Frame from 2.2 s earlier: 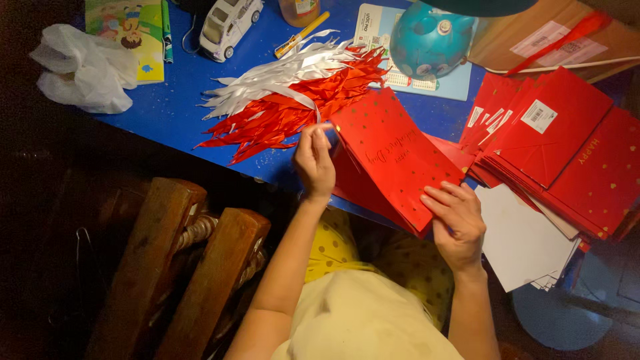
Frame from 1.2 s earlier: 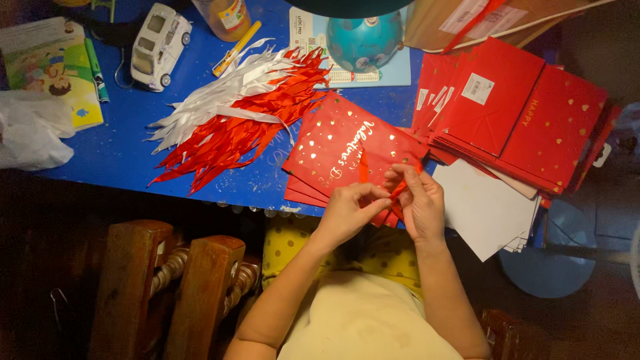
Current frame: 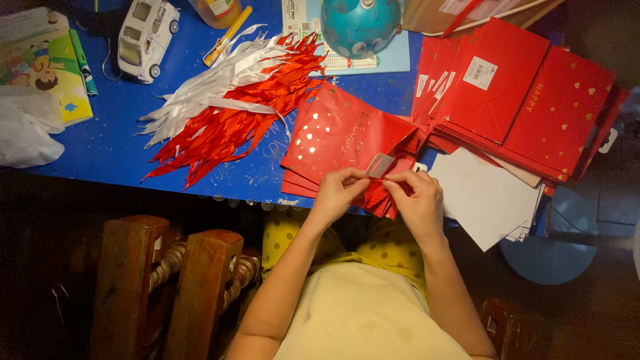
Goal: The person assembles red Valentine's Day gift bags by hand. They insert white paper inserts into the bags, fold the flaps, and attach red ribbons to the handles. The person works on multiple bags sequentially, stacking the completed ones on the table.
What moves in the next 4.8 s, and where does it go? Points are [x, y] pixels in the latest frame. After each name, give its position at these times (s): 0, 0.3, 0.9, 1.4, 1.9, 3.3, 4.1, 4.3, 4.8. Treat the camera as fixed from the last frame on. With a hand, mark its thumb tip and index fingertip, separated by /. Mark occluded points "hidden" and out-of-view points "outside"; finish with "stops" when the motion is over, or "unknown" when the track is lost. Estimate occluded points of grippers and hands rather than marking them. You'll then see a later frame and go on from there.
red ribbon: [372, 188] [374, 188] [380, 190] [387, 191] [363, 169] [385, 170] [395, 163] stops
left hand: [367, 181]/[371, 176] [370, 184]/[373, 177] [373, 187]/[377, 179] [375, 183]/[376, 181] [328, 150]/[331, 145] [387, 150]/[392, 142] [394, 159]/[394, 154] [389, 147]/[391, 139] [385, 152]/[391, 139]
right hand: [387, 182]/[391, 178] [382, 185]/[386, 184] [385, 186]/[392, 188] [398, 183]/[398, 184] [402, 179]/[416, 153] [407, 184]/[421, 160] [402, 167]/[405, 160] [402, 164]/[406, 160] [437, 156]/[438, 154]

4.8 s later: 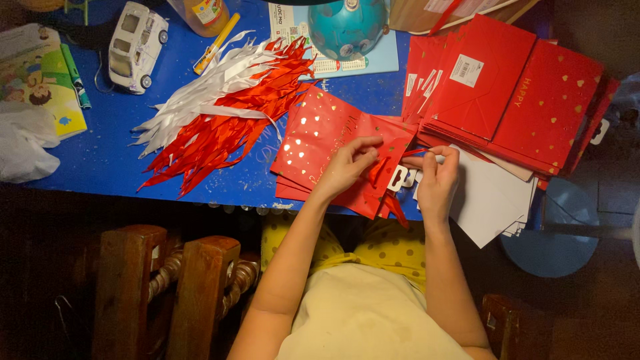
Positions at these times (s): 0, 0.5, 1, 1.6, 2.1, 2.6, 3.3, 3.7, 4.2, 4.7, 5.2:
red Valentine's gift bag: [338, 145] [341, 146] [337, 142] [348, 147] [340, 148] [362, 153] [361, 151] [361, 157] [366, 159] [350, 147] [349, 146]
red ribbon: [390, 165] [401, 161] [386, 191] [386, 175] [376, 173] [393, 178] hidden hidden [371, 154] [387, 143] [398, 136]
left hand: [378, 151]/[384, 138] [389, 195]/[381, 156] [371, 185]/[372, 171] [383, 199]/[382, 186] [369, 194]/[369, 181] [382, 203]/[384, 186] [354, 173]/[357, 157] [356, 179]/[359, 163] [355, 178]/[359, 168] [364, 187]/[356, 157] [335, 154]/[328, 128]
right hand: [429, 153]/[431, 151] [448, 154]/[448, 151] [398, 204]/[383, 202] [386, 196]/[383, 194] [394, 206]/[387, 193] [381, 203]/[382, 194] [389, 223]/[388, 196] [410, 213]/[402, 180] [406, 186]/[410, 165] [421, 166]/[435, 159] [421, 165]/[453, 145]

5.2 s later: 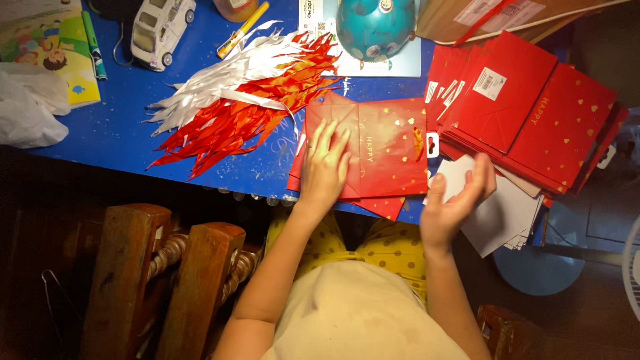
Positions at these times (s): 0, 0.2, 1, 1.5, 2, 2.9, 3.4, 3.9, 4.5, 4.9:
left hand: [350, 154]/[347, 128] [355, 157]/[343, 129] [336, 183]/[336, 174] [308, 205]/[309, 205] [313, 209]/[313, 210] [368, 186]/[360, 159] [370, 190]/[360, 175] [368, 187]/[361, 179] [368, 183]/[363, 175] [369, 185]/[366, 169]
right hand: [436, 174]/[469, 157] [370, 168]/[379, 138] [362, 172]/[361, 162] [327, 198]/[327, 196] [339, 196]/[338, 193] [390, 159]/[379, 149] [387, 162]/[373, 154] [387, 160]/[372, 151] [389, 156]/[378, 143] [392, 161]/[383, 144]

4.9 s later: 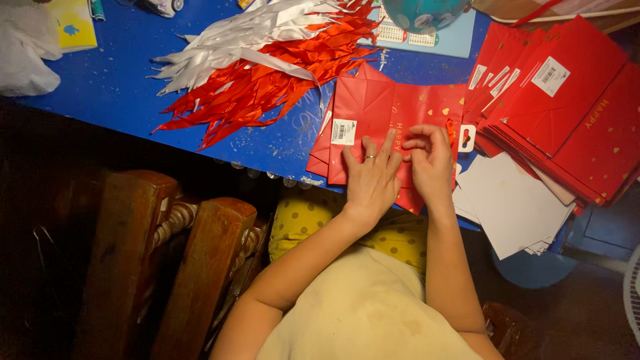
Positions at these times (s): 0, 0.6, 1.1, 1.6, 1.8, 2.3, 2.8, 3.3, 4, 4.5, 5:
red Valentine's gift bag: [395, 133] [395, 133] [399, 142] [398, 143] [400, 143] [406, 143] [394, 134] [228, 97] [167, 83] [162, 80] [173, 99]
red ribbon: [450, 132] [450, 132] [453, 139] [452, 139] [454, 138] [464, 145] [454, 142] [285, 70] [212, 59] [205, 53] [216, 74]
left hand: [391, 174]/[390, 156] [419, 263]/[431, 251] [363, 196]/[370, 170] [359, 197]/[364, 165] [358, 196]/[363, 166] [363, 200]/[363, 166] [351, 179]/[336, 142] [272, 171]/[240, 130] [225, 147]/[207, 115] [246, 136]/[233, 101] [351, 152]/[354, 129]
right hand: [419, 150]/[413, 131] [375, 247]/[375, 211] [453, 174]/[474, 157] [451, 176]/[462, 163] [450, 175]/[460, 156] [456, 180]/[455, 171] [443, 176]/[446, 170] [311, 106]/[306, 93] [245, 105]/[235, 81] [257, 110]/[254, 84] [359, 141]/[354, 121]

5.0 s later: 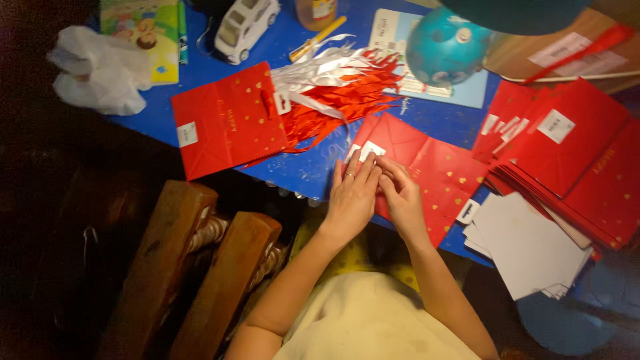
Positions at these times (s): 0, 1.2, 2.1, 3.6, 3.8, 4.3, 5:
red Valentine's gift bag: [422, 178] [404, 185] [392, 162] [464, 201] [455, 210] [450, 215] [445, 180]
white paper insert: [528, 245] [528, 245] [528, 245] [529, 248] [517, 247] [639, 298] hidden
left hand: [374, 185]/[377, 165] [379, 172]/[380, 145] [408, 201]/[405, 198] [456, 190]/[464, 191] [450, 194]/[460, 195] [448, 187]/[448, 188] [427, 160]/[437, 158]
right hand: [382, 176]/[377, 158] [404, 224]/[424, 197] [434, 221]/[427, 212] [488, 261]/[541, 233] [493, 256]/[541, 239] outside [452, 218]/[452, 202]

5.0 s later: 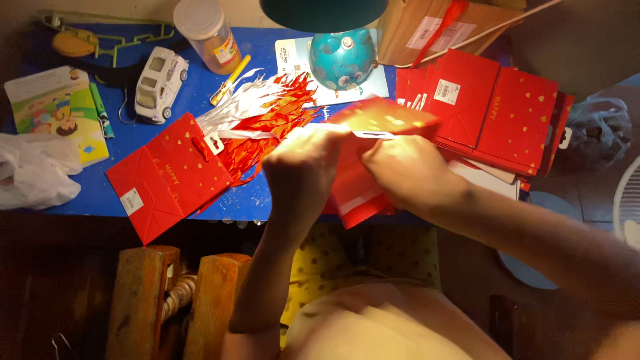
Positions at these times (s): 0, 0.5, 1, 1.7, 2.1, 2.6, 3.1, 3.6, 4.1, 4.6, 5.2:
red Valentine's gift bag: [375, 155] [377, 177] [367, 168] [371, 151] [369, 165] [355, 177] [348, 168] [363, 182] [355, 187] [348, 181] [348, 175]
left hand: [337, 137]/[343, 132] [347, 143]/[346, 139] [347, 150]/[348, 143] [345, 153]/[347, 145] [341, 178]/[287, 117] [315, 201]/[307, 180] [323, 183]/[314, 159] [311, 175]/[309, 173] [329, 215]/[333, 199] [351, 227]/[331, 185] [350, 211]/[333, 182]
right hand: [392, 185]/[387, 171] [357, 156]/[354, 151] [369, 151]/[367, 149] [373, 216]/[372, 198] [393, 201]/[454, 141] [397, 201]/[398, 188] [382, 189]/[388, 169] [406, 174]/[401, 170] [424, 160]/[420, 139] [369, 195]/[371, 179] [365, 191]/[362, 172]

